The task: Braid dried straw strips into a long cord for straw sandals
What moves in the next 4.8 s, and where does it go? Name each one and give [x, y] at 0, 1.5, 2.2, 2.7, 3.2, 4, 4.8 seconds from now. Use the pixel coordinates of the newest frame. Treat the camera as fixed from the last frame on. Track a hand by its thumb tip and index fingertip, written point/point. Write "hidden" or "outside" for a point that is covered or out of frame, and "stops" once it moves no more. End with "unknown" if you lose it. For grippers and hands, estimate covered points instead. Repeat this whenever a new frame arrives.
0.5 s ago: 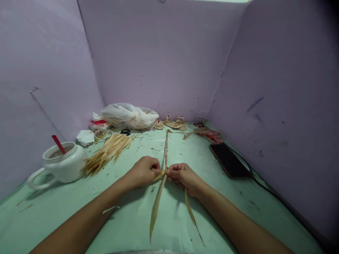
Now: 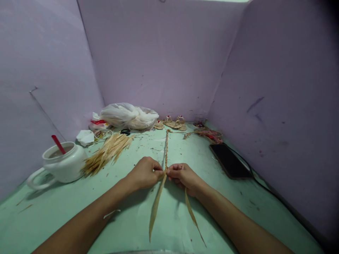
left hand: [161, 173]/[161, 179] [165, 171]/[162, 175] [163, 177]/[161, 181] [160, 182]/[161, 183] [163, 190]/[163, 193] [154, 174]/[152, 175] [161, 173]/[159, 176]

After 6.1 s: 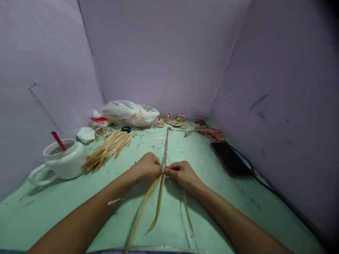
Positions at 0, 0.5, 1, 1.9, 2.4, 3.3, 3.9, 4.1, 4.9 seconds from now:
left hand: [160, 173]/[160, 176] [170, 172]/[163, 176] [167, 171]/[162, 175] [168, 171]/[167, 176] [162, 176]/[162, 177] [164, 175]/[163, 177] [165, 174]/[164, 177] [165, 175]/[167, 181] [166, 190]/[169, 185]
right hand: [163, 172]/[165, 176] [163, 171]/[166, 176] [166, 171]/[168, 174] [164, 173]/[168, 177] [169, 175]/[168, 177] [165, 185]/[163, 188] [162, 175]/[164, 171] [165, 175]/[167, 178] [163, 173]/[165, 173]

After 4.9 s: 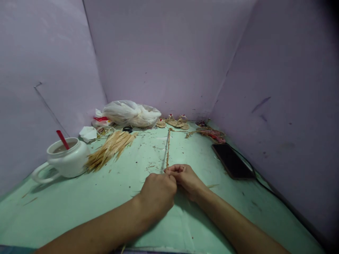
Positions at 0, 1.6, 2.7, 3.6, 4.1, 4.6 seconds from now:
left hand: [167, 191]/[170, 186] [167, 176]/[164, 178] unknown
right hand: [164, 174]/[167, 174] [176, 162]/[176, 170] [165, 177]/[167, 179] [173, 180]/[170, 184] [170, 188]/[167, 188] [170, 171]/[172, 179]

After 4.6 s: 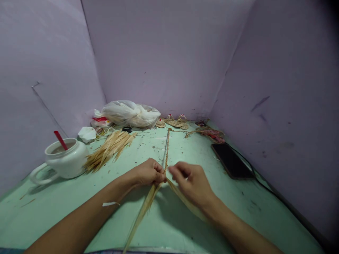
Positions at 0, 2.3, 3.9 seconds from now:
braided straw cord: [167, 155] [168, 157] [175, 150]
left hand: [165, 181]/[162, 183] [166, 183]/[161, 184] [168, 175]/[171, 179]
right hand: [170, 171]/[172, 179] [170, 188]/[169, 194] [171, 129]/[172, 129]

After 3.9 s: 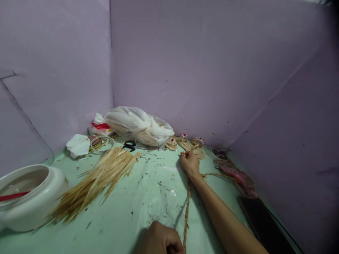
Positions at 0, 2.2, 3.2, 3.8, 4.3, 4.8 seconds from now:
braided straw cord: [189, 196] hidden [231, 203] [222, 206] [192, 207] [193, 214]
right hand: [185, 156]/[184, 155] [225, 138]/[224, 138] [177, 171]/[177, 171] [174, 176]/[175, 175] [185, 171]/[189, 165] [180, 174]/[181, 175]

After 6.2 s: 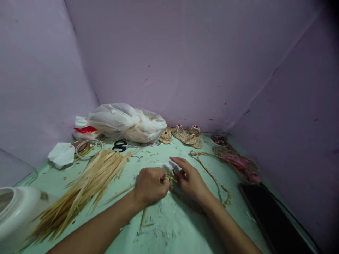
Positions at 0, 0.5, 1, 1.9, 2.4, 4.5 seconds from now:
braided straw cord: [200, 210] [200, 212] [216, 195] [211, 197] [217, 183] [209, 171]
left hand: [163, 178]/[162, 183] [164, 179]/[162, 184] [155, 173]/[154, 175] [164, 171]/[166, 176] [166, 169]/[167, 173] [175, 154]/[173, 151]
right hand: [177, 175]/[169, 162] [183, 176]/[174, 175] [176, 177]/[170, 179] [165, 176]/[171, 175] [174, 171]/[172, 171] [181, 164]/[180, 167]

